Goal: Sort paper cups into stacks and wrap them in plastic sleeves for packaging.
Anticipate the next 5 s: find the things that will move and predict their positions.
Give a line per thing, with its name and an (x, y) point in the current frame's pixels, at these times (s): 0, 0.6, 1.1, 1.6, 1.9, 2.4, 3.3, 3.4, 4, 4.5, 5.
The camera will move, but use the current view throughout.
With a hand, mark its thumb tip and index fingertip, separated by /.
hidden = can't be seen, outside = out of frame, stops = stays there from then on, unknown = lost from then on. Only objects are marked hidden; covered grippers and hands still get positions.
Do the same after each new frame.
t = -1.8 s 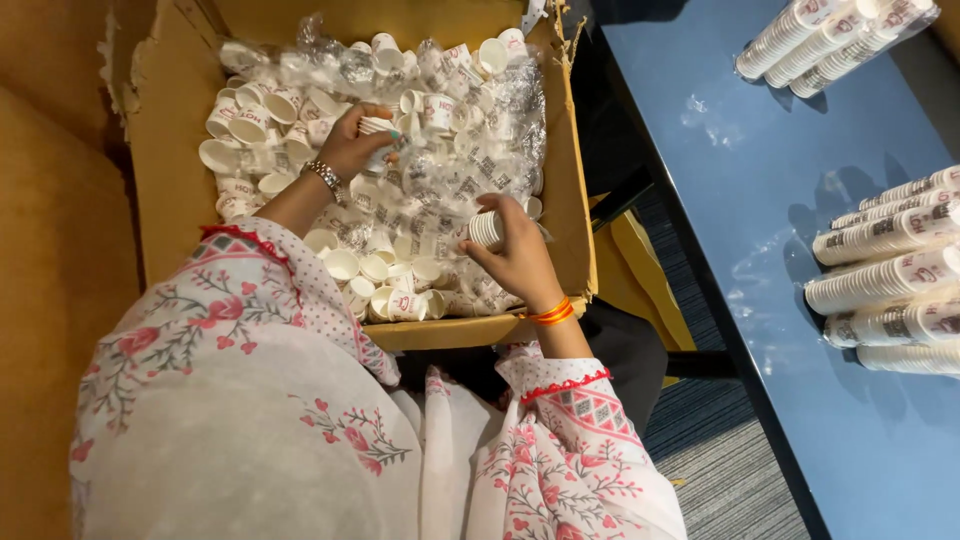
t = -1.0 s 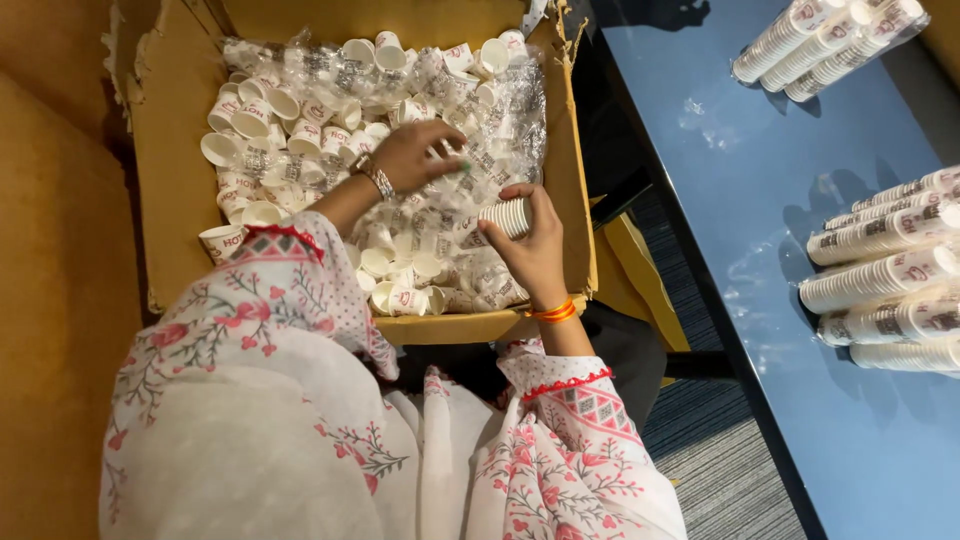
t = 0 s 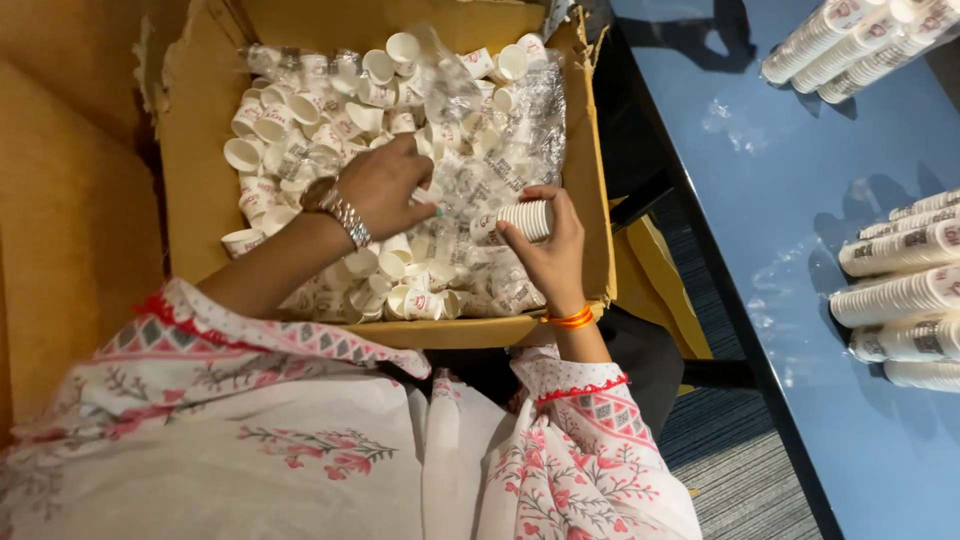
tall stack of white paper cups: (514, 222) (516, 218) (496, 241) (485, 225) (486, 224) (483, 229) (524, 194) (523, 193) (515, 195) stops
left hand: (431, 210)/(419, 181) (490, 240)/(508, 178) (473, 249)/(490, 193) (404, 240)/(394, 227) (399, 247)/(395, 229) (442, 169)/(458, 169) (465, 263)/(454, 271) (452, 276)/(452, 262) (452, 286)/(444, 221) (421, 292)/(422, 256) (442, 208)/(446, 183)
right hand: (501, 225)/(527, 198) (505, 224)/(530, 201) (483, 256)/(492, 216) (481, 253)/(488, 205) (481, 252)/(490, 205) (481, 261)/(486, 212) (507, 226)/(533, 187) (507, 225)/(534, 188) (500, 229)/(526, 189) stops

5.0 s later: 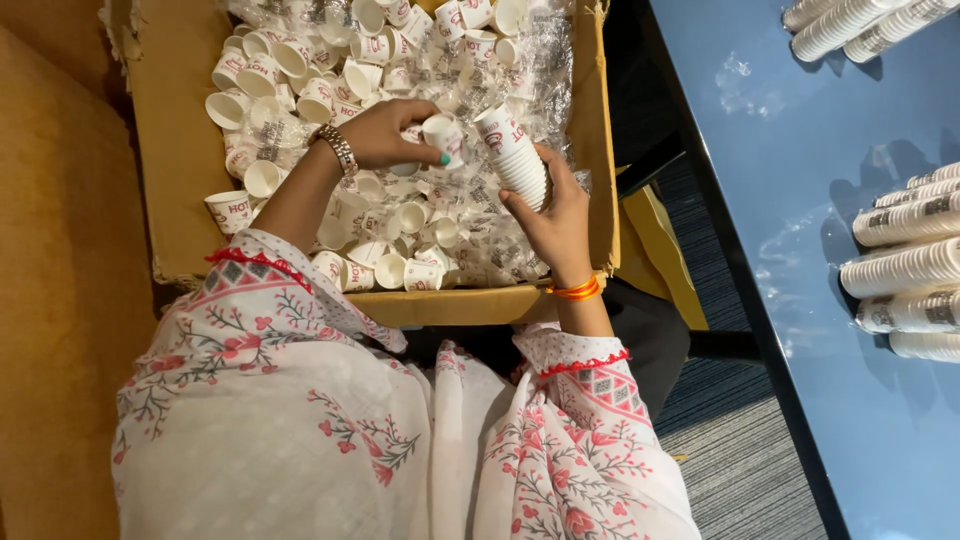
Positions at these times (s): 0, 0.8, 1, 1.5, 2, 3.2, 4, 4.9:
tall stack of white paper cups: (514, 158) (505, 164) (504, 162) (518, 155) (486, 176) (494, 167) (496, 165) (500, 157)
white paper cup: (442, 138) (479, 127) (479, 132) (499, 121) hidden hidden hidden hidden
white paper cup: hidden hidden hidden (428, 100) (468, 156) hidden hidden hidden
left hand: (440, 166)/(445, 141) (475, 160)/(481, 146) (479, 181)/(481, 156) (410, 67)/(459, 79) (460, 116)/(487, 138) (426, 204)/(443, 193) (430, 101)/(441, 87) (400, 76)/(433, 82)
right hand: (501, 191)/(529, 148) (497, 205)/(522, 154) (499, 204)/(522, 154) (513, 196)/(537, 150) (490, 221)/(505, 164) (495, 213)/(515, 163) (498, 207)/(519, 160) (499, 201)/(523, 154)

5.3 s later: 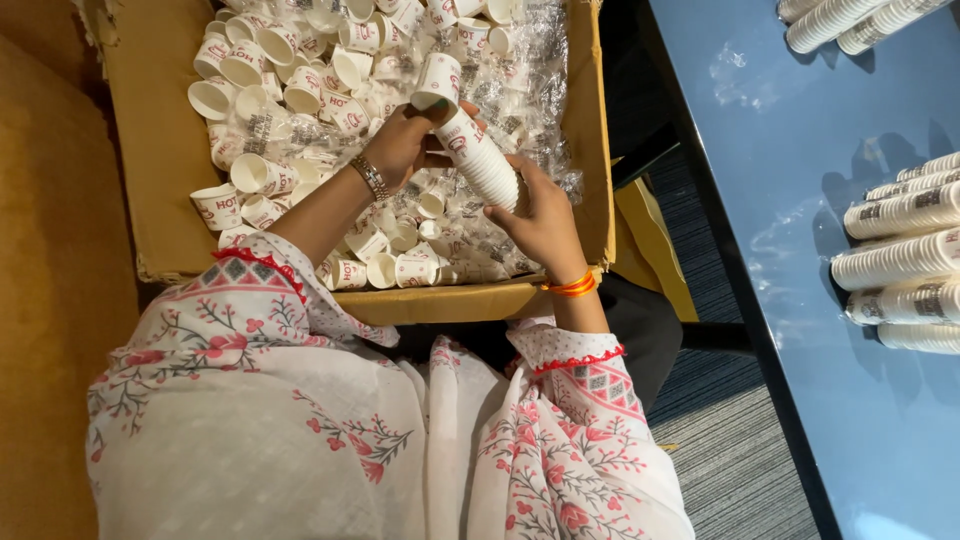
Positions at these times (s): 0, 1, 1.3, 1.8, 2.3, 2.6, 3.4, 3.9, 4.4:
tall stack of white paper cups: (482, 162) (457, 188) (473, 168) (496, 152) (743, 250) (881, 412) outside outside (858, 450)
clear plastic sleeve: hidden hidden hidden hidden (500, 91) (731, 340) (765, 496) (883, 459) (822, 431)
white paper cup: (437, 85) (417, 89) (439, 102) (474, 120) hidden hidden hidden hidden hidden
left hand: (443, 101)/(466, 106) (407, 58)/(426, 74) (437, 82)/(436, 41) (440, 117)/(455, 97) (469, 93)/(475, 83) (680, 274)/(691, 273) (791, 442)/(789, 447) (883, 418)/(873, 421) (770, 391)/(755, 386)
right hand: (486, 212)/(505, 160) (481, 229)/(487, 177) (485, 217)/(499, 168) (492, 207)/(507, 156) (646, 263)/(704, 223) (771, 386)/(822, 388) (813, 469)/(798, 450) (943, 484)/(923, 478) (778, 429)/(780, 431)

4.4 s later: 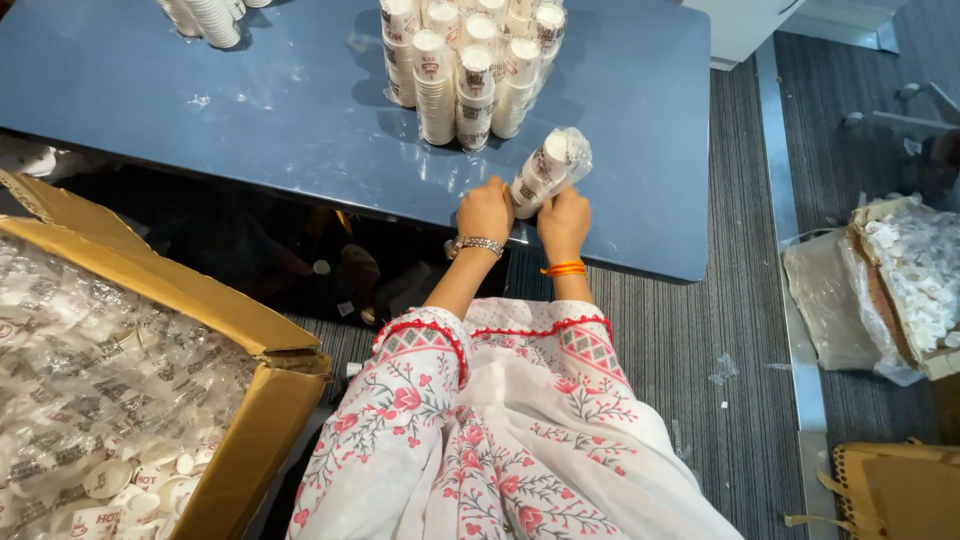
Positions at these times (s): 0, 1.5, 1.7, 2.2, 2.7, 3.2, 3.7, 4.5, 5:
tall stack of white paper cups: (546, 171) (500, 293) (508, 285) (512, 264) (547, 117) (445, 113) stops
clear plastic sleeve: (549, 168) (502, 284) (510, 285) (514, 263) (549, 116) (445, 113) stops
left hand: (505, 184)/(498, 192) (493, 191)/(486, 194) (530, 221)/(522, 210) (504, 185)/(494, 219) (358, 232)/(336, 198) (94, 423)/(83, 414) (220, 401)/(196, 361) (9, 421)/outside (134, 390)/(74, 362)
right hand: (548, 192)/(553, 190) (506, 232)/(518, 216) (531, 219)/(546, 207) (514, 236)/(518, 201) (515, 148)/(542, 131) (241, 287)/(230, 286) (207, 372)/(190, 369) (166, 381)/(150, 373) (173, 378)/(155, 371)

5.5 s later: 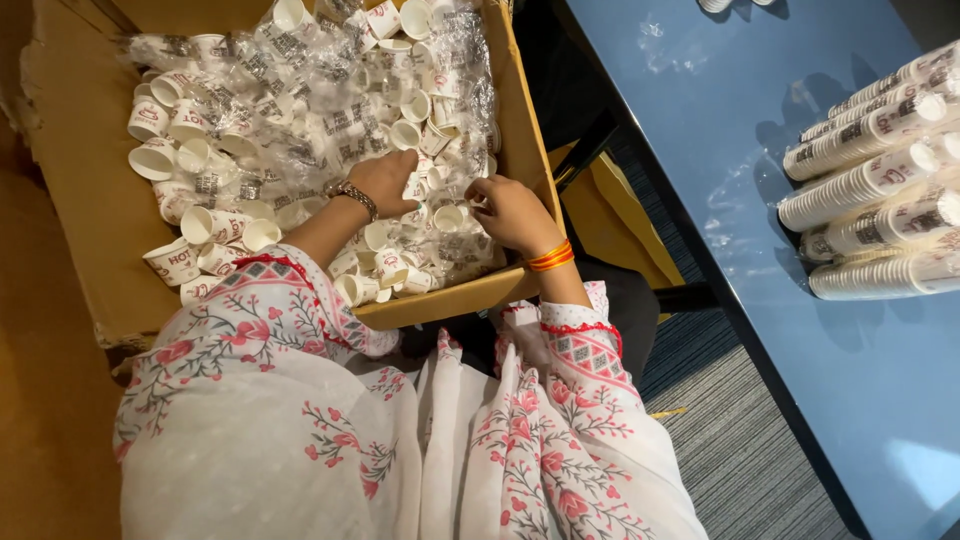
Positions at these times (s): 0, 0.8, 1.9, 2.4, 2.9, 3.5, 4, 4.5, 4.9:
short stack of white paper cups: hidden (478, 212) (471, 186) (461, 184) (467, 188) (462, 189) (467, 195) stops
white paper cup: hidden hidden hidden hidden hidden (397, 160) (443, 170) hidden hidden
left hand: (416, 204)/(408, 165) (416, 226)/(402, 207) (430, 147)/(446, 154) (445, 169)/(448, 153) (384, 203)/(382, 188) (400, 160)/(387, 154) (434, 161)/(443, 181) (415, 192)/(420, 182) (389, 195)/(384, 176)
right hand: (472, 213)/(469, 198) (489, 215)/(464, 196) (463, 214)/(463, 159) (458, 207)/(457, 160) (460, 208)/(462, 173) (462, 214)/(460, 172) (465, 219)/(459, 159) (464, 227)/(457, 187) (463, 226)/(456, 186)

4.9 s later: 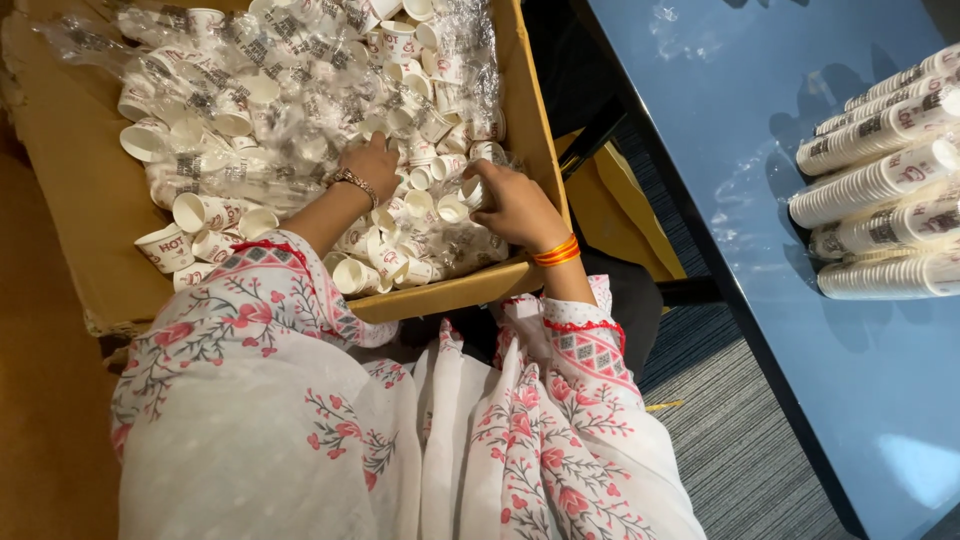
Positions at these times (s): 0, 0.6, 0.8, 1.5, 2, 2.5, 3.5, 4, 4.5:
short stack of white paper cups: (475, 191) (469, 179) (469, 178) (471, 183) (469, 184) (469, 181) (473, 170) (467, 181) (470, 183)
white paper cup: hidden hidden hidden hidden hidden (428, 133) (448, 152) (444, 158) hidden
white paper cup: hidden hidden hidden hidden hidden hidden (431, 190) (428, 197) (438, 235)
left hand: (396, 180)/(391, 160) (447, 175)/(467, 89) (451, 174)/(460, 83) (409, 194)/(397, 190) (436, 199)/(422, 156) (441, 146)/(428, 143) (439, 142)/(440, 140) (448, 148)/(441, 157) (460, 199)/(455, 208)
right hand: (473, 216)/(468, 175) (474, 217)/(474, 150) (466, 212)/(465, 140) (468, 211)/(465, 153) (469, 212)/(466, 155) (466, 210)/(461, 153) (465, 207)/(464, 143) (465, 215)/(462, 149) (467, 211)/(460, 141)

